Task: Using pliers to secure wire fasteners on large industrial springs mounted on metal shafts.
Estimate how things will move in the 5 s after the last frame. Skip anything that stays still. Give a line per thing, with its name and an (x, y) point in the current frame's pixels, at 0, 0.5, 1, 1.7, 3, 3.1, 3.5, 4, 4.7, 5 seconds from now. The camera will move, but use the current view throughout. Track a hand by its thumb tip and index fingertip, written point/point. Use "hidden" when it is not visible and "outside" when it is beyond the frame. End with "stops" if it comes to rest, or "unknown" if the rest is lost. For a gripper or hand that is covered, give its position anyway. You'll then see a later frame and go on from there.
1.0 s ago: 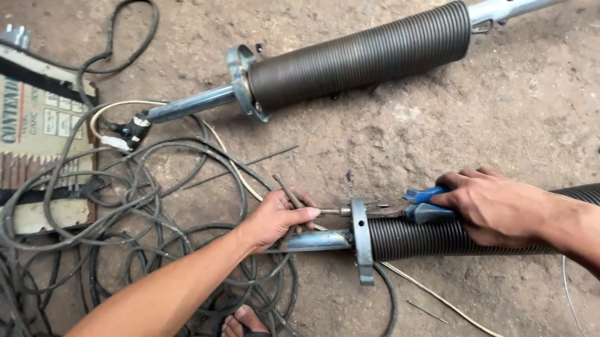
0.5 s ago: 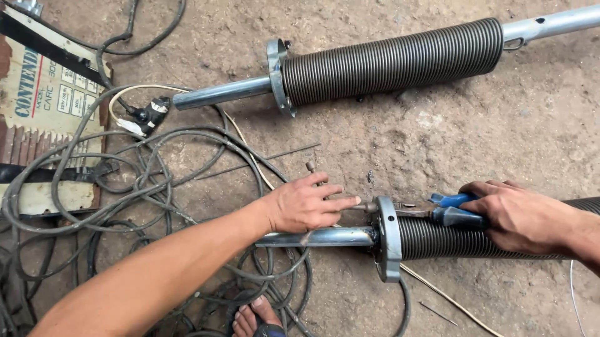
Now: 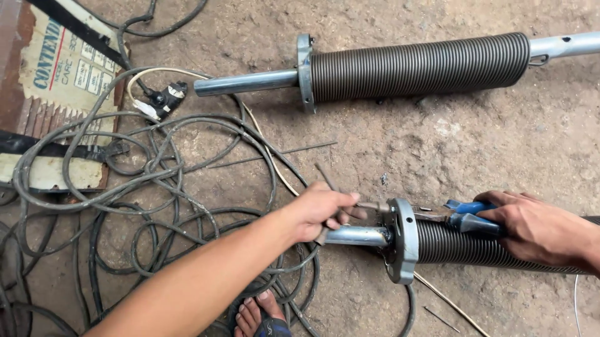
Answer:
metal Y-shaped socket wrench: (339, 203) (347, 206) (351, 208) (343, 205) (330, 198) (316, 187) (324, 190) (323, 209) (338, 183) (343, 210)
left hand: (356, 199)/(359, 207) (358, 200)/(361, 202) (360, 214)/(375, 198) (354, 200)/(361, 210) (345, 197)/(347, 209) (325, 195)/(321, 188) (312, 176)/(330, 157) (310, 223)/(322, 215) (347, 179)/(349, 188) (351, 203)/(355, 207)
right hand: (497, 241)/(481, 232) (482, 241)/(476, 234) (476, 245)/(477, 235) (501, 241)/(483, 230) (502, 239)/(479, 225) (494, 240)/(481, 227) (496, 241)/(480, 229) (492, 239)/(477, 227) (499, 243)/(479, 228) (508, 240)/(482, 228)

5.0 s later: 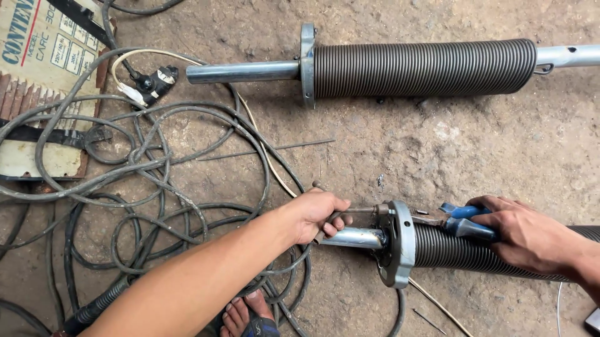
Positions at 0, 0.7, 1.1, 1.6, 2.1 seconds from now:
metal Y-shaped socket wrench: (337, 211) (341, 210) (347, 204) (344, 205) (322, 186)
left hand: (346, 204)/(350, 207) (353, 205)/(352, 211) (355, 212)/(360, 211) (349, 216)/(357, 213) (327, 192)/(330, 188)

